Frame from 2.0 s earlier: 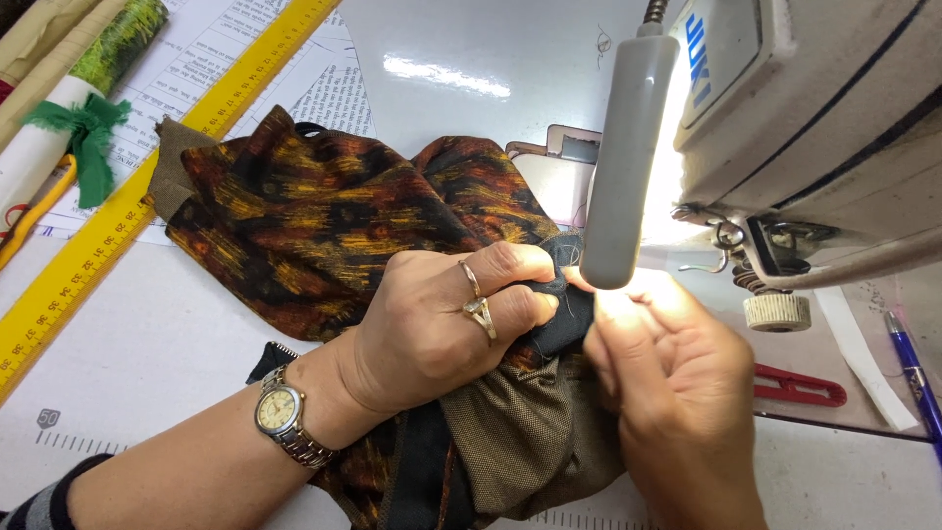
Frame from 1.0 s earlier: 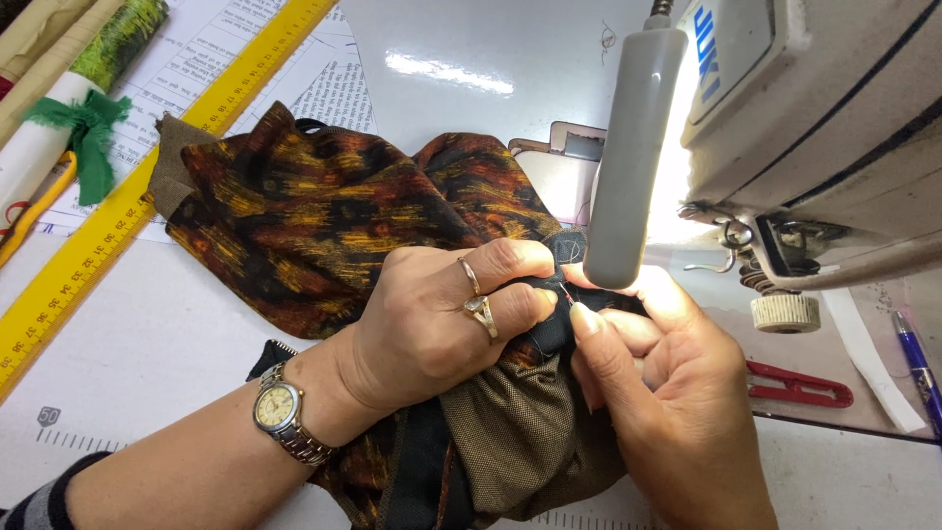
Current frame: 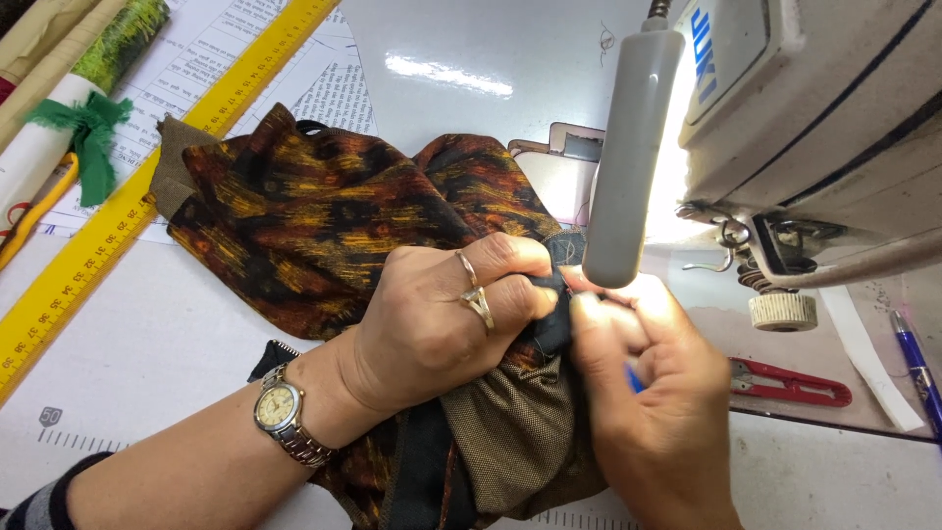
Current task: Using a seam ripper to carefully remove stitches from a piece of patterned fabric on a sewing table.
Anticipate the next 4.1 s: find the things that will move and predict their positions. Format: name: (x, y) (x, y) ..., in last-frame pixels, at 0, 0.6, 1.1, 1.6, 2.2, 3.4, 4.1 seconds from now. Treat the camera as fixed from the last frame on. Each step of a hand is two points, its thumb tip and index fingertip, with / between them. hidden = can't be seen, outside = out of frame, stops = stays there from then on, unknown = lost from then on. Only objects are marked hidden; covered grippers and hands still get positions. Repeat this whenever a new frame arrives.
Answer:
blue seam ripper: (615, 355) (616, 353) (616, 354) (615, 353) (615, 353) (611, 350) (571, 297)

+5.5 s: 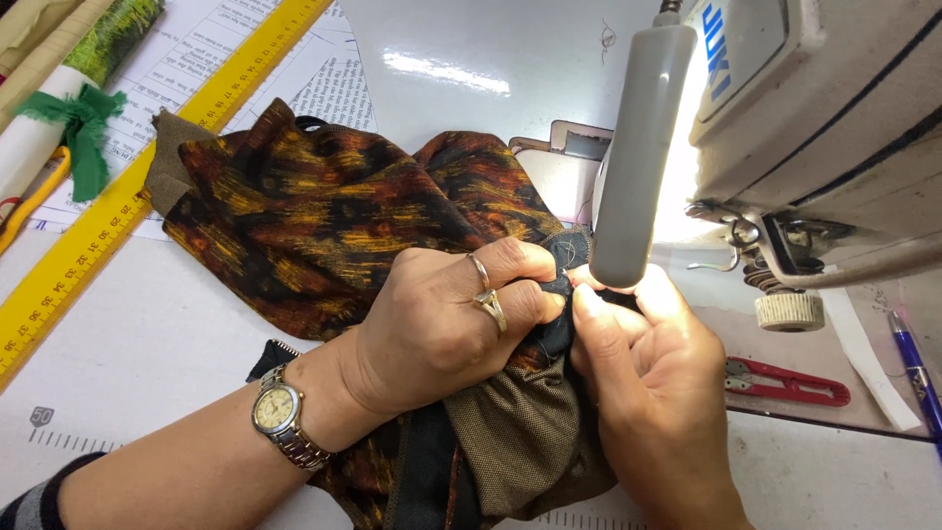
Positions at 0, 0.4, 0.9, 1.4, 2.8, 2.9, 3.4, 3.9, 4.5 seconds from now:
blue seam ripper: (573, 283) (581, 278) (625, 328) (582, 299) (617, 357) stops
right hand: (580, 296)/(567, 284) (585, 283)/(576, 301) (625, 279)/(631, 353) (589, 308)/(566, 278) (575, 316)/(565, 287) (575, 312)/(563, 283) (584, 315)/(564, 287) (578, 319)/(563, 283) (578, 321)/(558, 276)

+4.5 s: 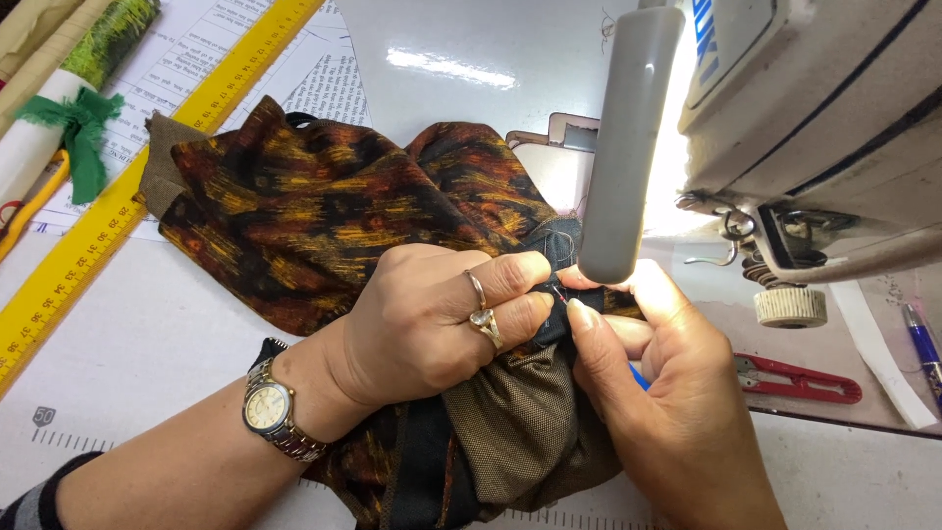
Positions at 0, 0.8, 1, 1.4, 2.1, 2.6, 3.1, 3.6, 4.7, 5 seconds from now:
blue seam ripper: (621, 358) (618, 355) (612, 356) (614, 359) (574, 290) (616, 357) (612, 357) (613, 358) (645, 329) (641, 331)
left hand: (535, 295)/(532, 308) (542, 311)/(527, 325) (537, 305)/(532, 325) (537, 281)/(544, 297) (540, 285)/(541, 299) (537, 281)/(543, 298) (540, 282)/(543, 300) (539, 287)/(546, 308) (536, 283)/(543, 310) (530, 276)/(536, 260)
right hand: (575, 317)/(555, 271) (574, 317)/(559, 282) (567, 315)/(554, 265) (573, 309)/(560, 283) (583, 308)/(562, 274) (576, 309)/(562, 273) (573, 307)/(560, 278) (575, 303)/(564, 285) (592, 293)/(580, 280) (583, 292)/(582, 301)

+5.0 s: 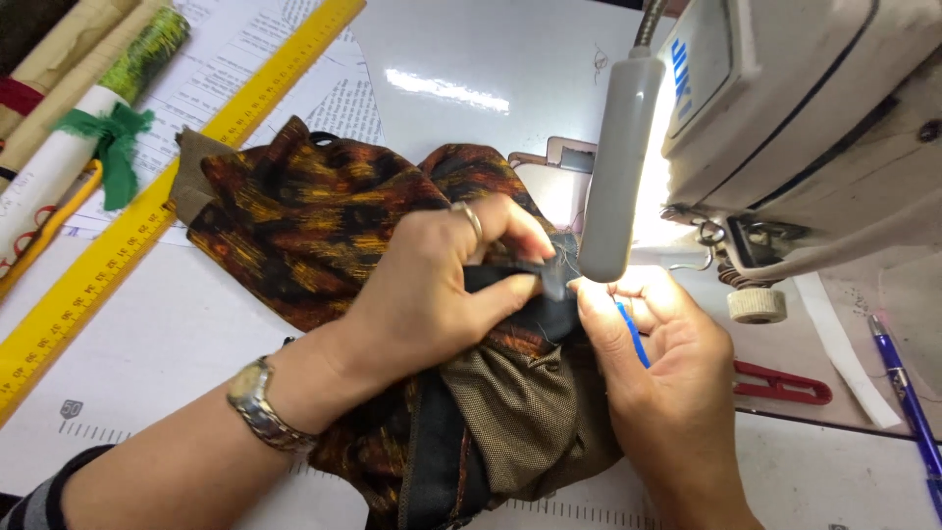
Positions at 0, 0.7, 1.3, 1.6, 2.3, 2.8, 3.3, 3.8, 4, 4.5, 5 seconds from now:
brown and orange patterned garment: (405, 243) (392, 274) (391, 266) (393, 263) (390, 256) (389, 257) (386, 258) stops
blue seam ripper: (631, 330) (635, 348) (621, 340) (625, 337) (613, 341) (623, 344) (630, 330) (612, 346) (619, 360) (600, 357) (599, 356)
left hand: (533, 278)/(540, 263) (525, 281)/(521, 296) (534, 297)/(531, 306) (524, 308)/(511, 316) (510, 327)/(490, 330) (545, 294)/(557, 274) (534, 322)/(526, 332) (521, 289)/(508, 306) (514, 284)/(506, 302) (513, 292)/(506, 306) (513, 296)/(509, 307)
right hand: (580, 294)/(579, 303) (583, 312)/(580, 314) (562, 307)/(565, 303) (552, 318)/(576, 290) (556, 318)/(564, 317) (570, 318)/(575, 318) (590, 306)/(586, 301) (567, 312)/(551, 282) (567, 310)/(539, 284) (553, 318)/(541, 296) (549, 318)/(536, 300)

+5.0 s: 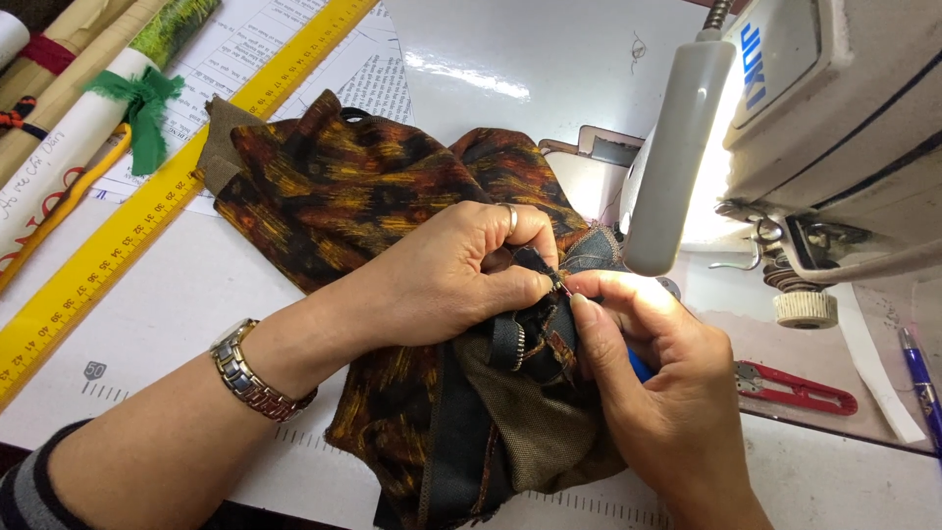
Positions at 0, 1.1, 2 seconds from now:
blue seam ripper: (629, 353) (639, 363) (651, 332)
left hand: (545, 287)/(540, 298) (564, 291)/(558, 300) (572, 297)/(561, 307)
right hand: (579, 312)/(565, 293) (600, 309)/(595, 284) (599, 299)/(592, 280)

